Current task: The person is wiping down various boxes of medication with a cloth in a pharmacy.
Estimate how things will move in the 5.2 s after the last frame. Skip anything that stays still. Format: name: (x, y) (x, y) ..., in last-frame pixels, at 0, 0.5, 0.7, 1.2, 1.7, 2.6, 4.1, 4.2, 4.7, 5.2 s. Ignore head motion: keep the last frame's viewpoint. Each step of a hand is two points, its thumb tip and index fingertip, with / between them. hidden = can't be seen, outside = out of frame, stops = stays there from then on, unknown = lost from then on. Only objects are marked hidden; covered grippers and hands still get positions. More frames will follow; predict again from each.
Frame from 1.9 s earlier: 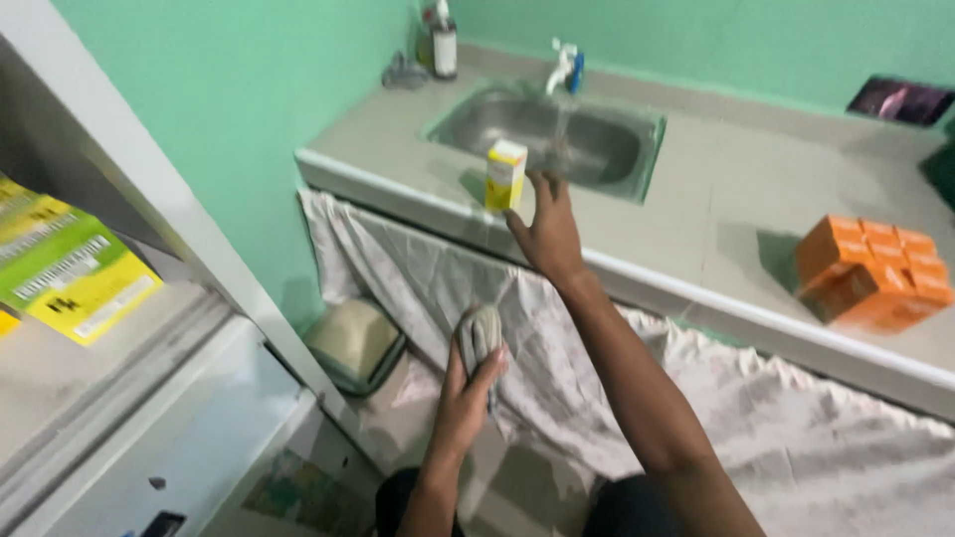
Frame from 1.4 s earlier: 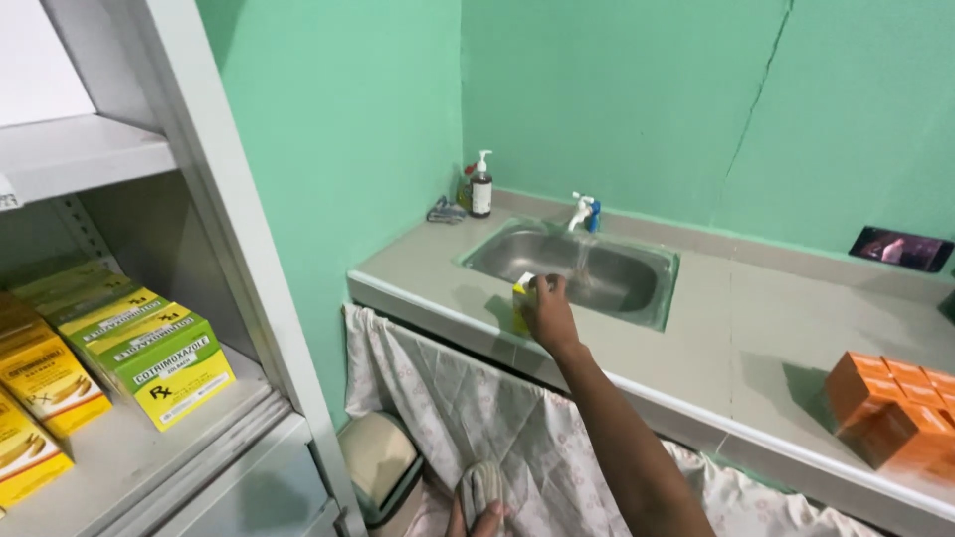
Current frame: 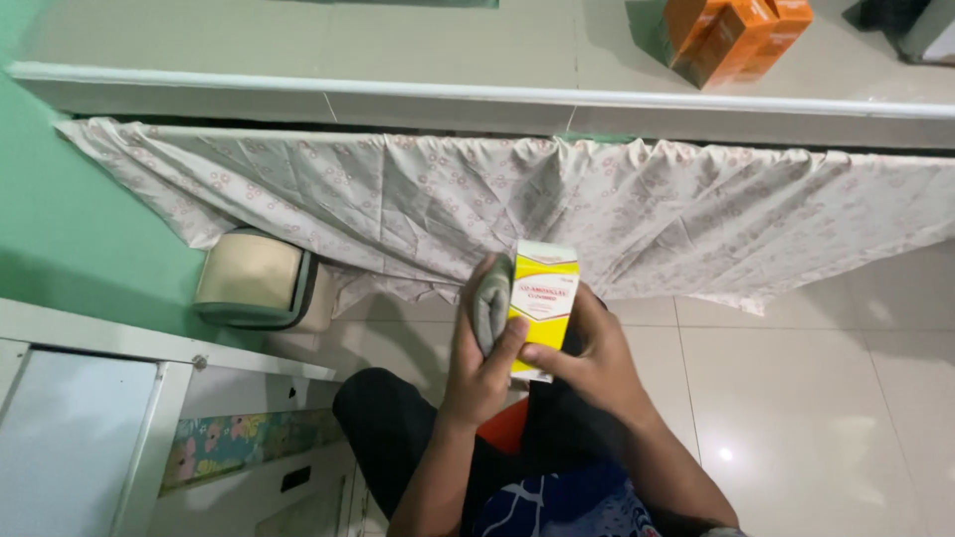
yellow and white medicine box: (543, 310) (556, 348) (564, 335) (579, 336) (579, 338) (542, 359) (582, 333) (583, 337) (615, 317) (634, 283)
folded grey striped cloth: (492, 304) (502, 303) (516, 310) (532, 326) (531, 324) (496, 310) (544, 323) (544, 322) (574, 304) (598, 254)
left hand: (523, 321)/(488, 258) (525, 320)/(503, 261) (540, 331)/(512, 269) (545, 346)/(520, 282) (550, 346)/(522, 281) (514, 337)/(484, 276) (562, 353)/(532, 298) (561, 348)/(535, 294) (587, 327)/(569, 277) (608, 272)/(595, 229)
right hand: (518, 365)/(541, 279) (541, 390)/(552, 335) (543, 381)/(558, 326) (543, 372)/(571, 327) (571, 350)/(562, 335) (536, 380)/(530, 333) (567, 356)/(582, 292) (568, 359)/(575, 307) (596, 346)/(608, 292) (616, 314)/(624, 269)

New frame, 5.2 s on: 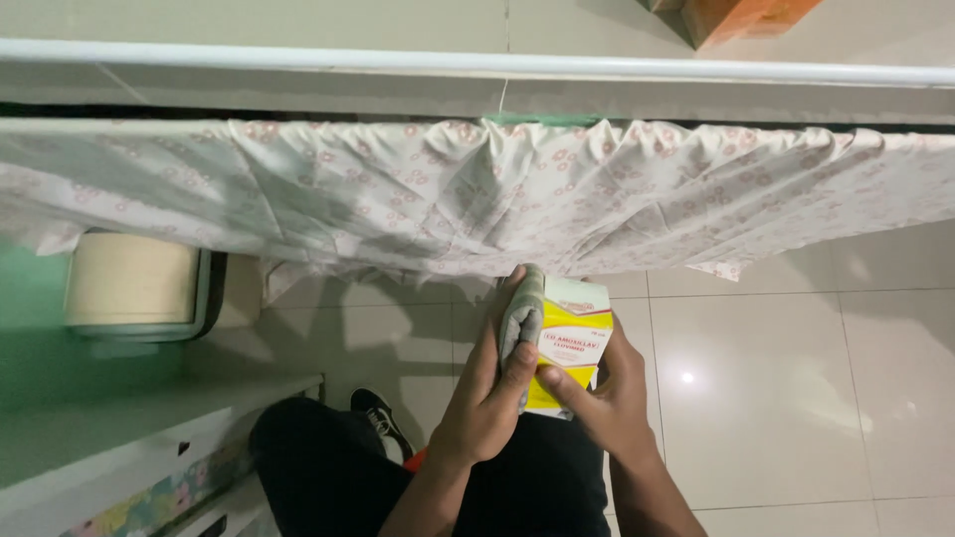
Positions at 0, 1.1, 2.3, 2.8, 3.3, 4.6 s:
yellow and white medicine box: (570, 345) (539, 346) (484, 418) (504, 402) (532, 375) (453, 431)
folded grey striped cloth: (522, 318) (485, 327) (422, 385) (442, 401) (464, 413) (383, 399)
left hand: (532, 346)/(521, 279) (492, 352)/(487, 284) (431, 414)/(426, 341) (464, 438)/(439, 355) (482, 446)/(459, 370) (405, 433)/(369, 356)
right hand: (550, 376)/(564, 315) (515, 375)/(541, 300) (472, 446)/(478, 363) (488, 430)/(495, 365) (513, 397)/(529, 347) (450, 482)/(473, 374)

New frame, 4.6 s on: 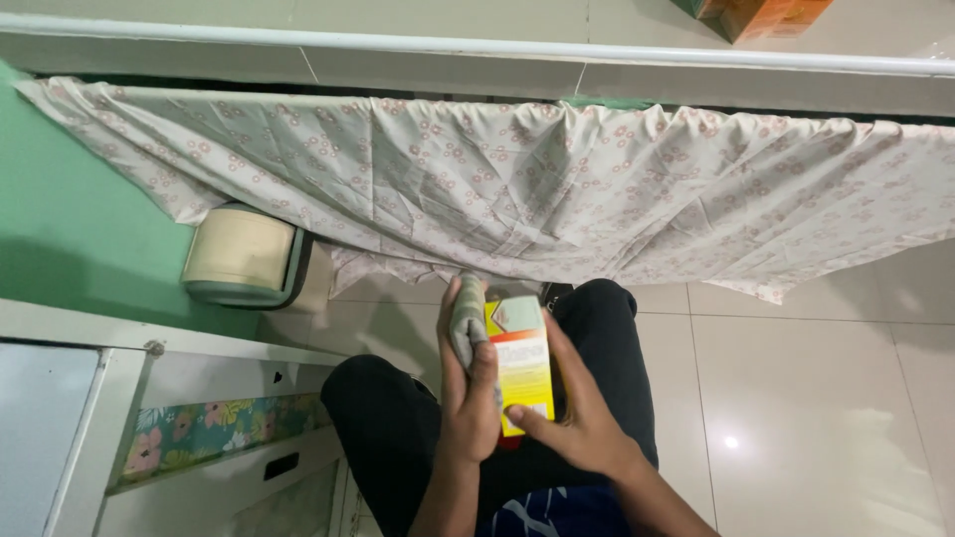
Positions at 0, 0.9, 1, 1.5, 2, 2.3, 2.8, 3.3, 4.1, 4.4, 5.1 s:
yellow and white medicine box: (521, 367) (545, 334) (560, 322) (542, 334) (530, 343) (525, 370) (550, 334) (566, 324) (553, 354) (553, 351) (569, 329)
folded grey striped cloth: (469, 321) (501, 350) (517, 357) (498, 348) (485, 353) (467, 335) (506, 356) (532, 363) (505, 338) (507, 347) (527, 361)
left hand: (488, 347)/(457, 287) (528, 370)/(493, 309) (541, 378)/(508, 320) (524, 371)/(491, 314) (509, 369)/(485, 313) (498, 358)/(461, 295) (528, 368)/(502, 311) (548, 378)/(524, 321) (526, 358)/(505, 300) (532, 366)/(508, 307) (553, 379)/(526, 318)
right hand: (516, 413)/(540, 317) (536, 386)/(562, 296) (548, 374)/(575, 288) (536, 379)/(559, 299) (523, 389)/(543, 305) (535, 418)/(527, 328) (538, 386)/(568, 309) (557, 365)/(595, 291) (545, 402)/(553, 323) (544, 399)/(557, 318) (558, 376)/(583, 303)

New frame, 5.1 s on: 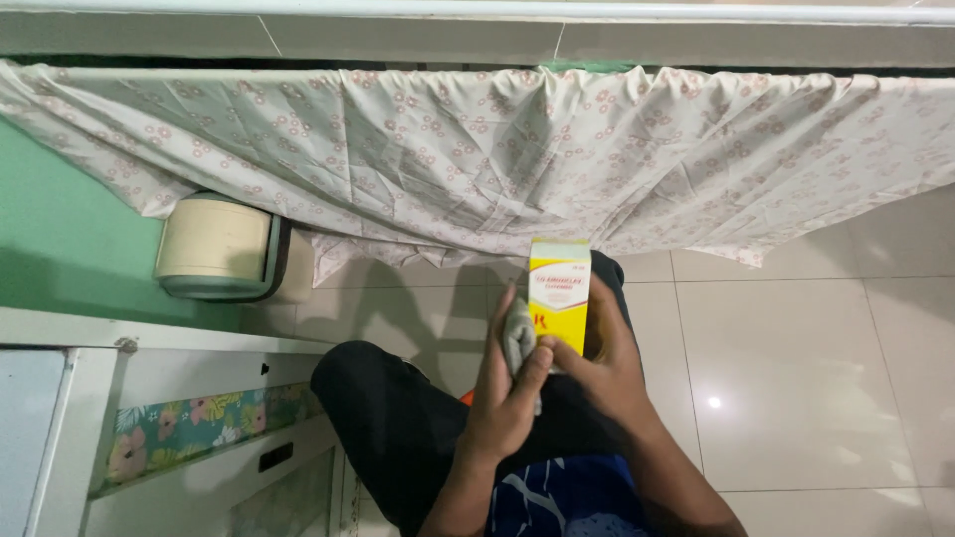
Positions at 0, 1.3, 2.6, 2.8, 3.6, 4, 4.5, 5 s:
yellow and white medicine box: (558, 301) (540, 338) (526, 318) (531, 324) (506, 319) (513, 306) (528, 299) (387, 325)
folded grey striped cloth: (518, 336) (492, 319) (572, 314) (578, 297) (559, 326) (571, 323) (591, 301) (479, 317)
left hand: (544, 352)/(515, 292) (495, 320)/(509, 295) (480, 300)/(505, 280) (511, 313)/(513, 278) (474, 321)/(485, 298) (487, 317)/(480, 283) (499, 318)/(502, 284) (434, 360)/(368, 328)
right hand: (550, 349)/(571, 273) (548, 392)/(531, 335) (546, 346)/(601, 292) (565, 326)/(567, 302) (551, 357)/(567, 307) (580, 346)/(589, 302) (599, 321)/(608, 290) (483, 323)/(482, 283)

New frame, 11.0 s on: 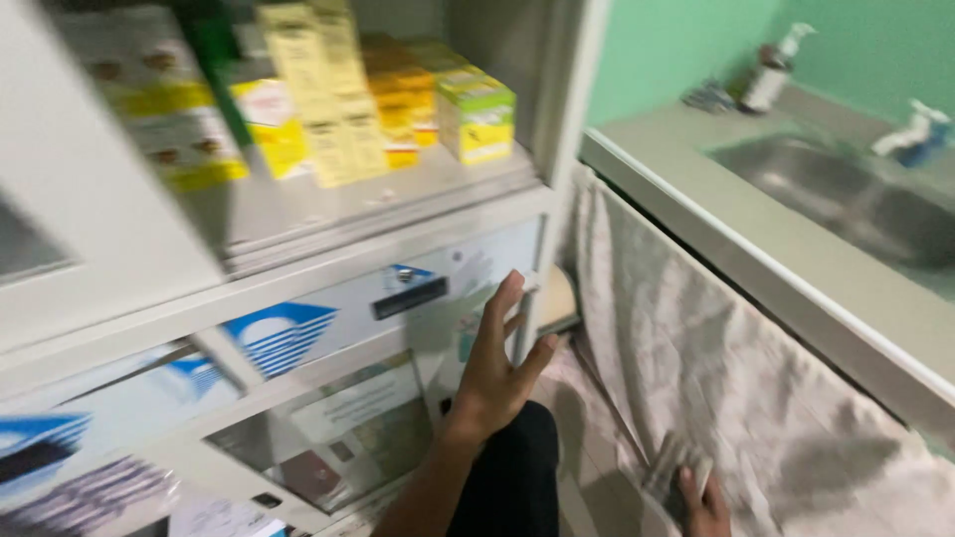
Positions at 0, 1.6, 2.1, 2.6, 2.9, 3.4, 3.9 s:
folded grey striped cloth: (675, 476) outside outside outside outside outside outside
small orange medicine box: hidden outside outside outside outside (768, 532) (742, 525)
left hand: (551, 343)/(514, 281) outside outside outside outside (765, 511)/(785, 484) outside/(746, 472)
right hand: (705, 492)/(702, 476) outside unknown

